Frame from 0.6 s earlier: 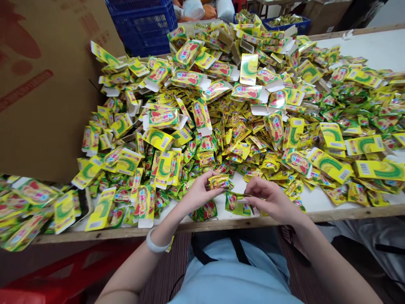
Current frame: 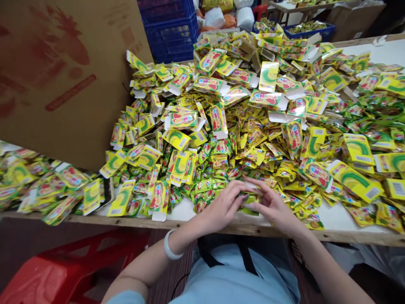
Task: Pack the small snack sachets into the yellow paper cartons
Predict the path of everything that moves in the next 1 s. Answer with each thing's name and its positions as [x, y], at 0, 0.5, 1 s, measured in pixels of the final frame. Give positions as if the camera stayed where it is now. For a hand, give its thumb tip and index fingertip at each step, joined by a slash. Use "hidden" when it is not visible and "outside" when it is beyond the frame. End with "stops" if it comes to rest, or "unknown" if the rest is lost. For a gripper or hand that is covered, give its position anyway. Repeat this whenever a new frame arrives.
bunch of small snack sachets: [249, 201] [254, 196] [272, 195]
few yellow-green snack sachets: [250, 207] [254, 199] [273, 199]
yellow paper carton: [190, 167] [194, 162] [218, 128]
yellow paper carton: [179, 166] [170, 169] [183, 175]
left hand: [244, 197]/[254, 193] [195, 164]/[186, 152] [217, 130]/[224, 125]
right hand: [246, 202]/[245, 186] [253, 198]/[250, 193] [271, 197]/[269, 190]

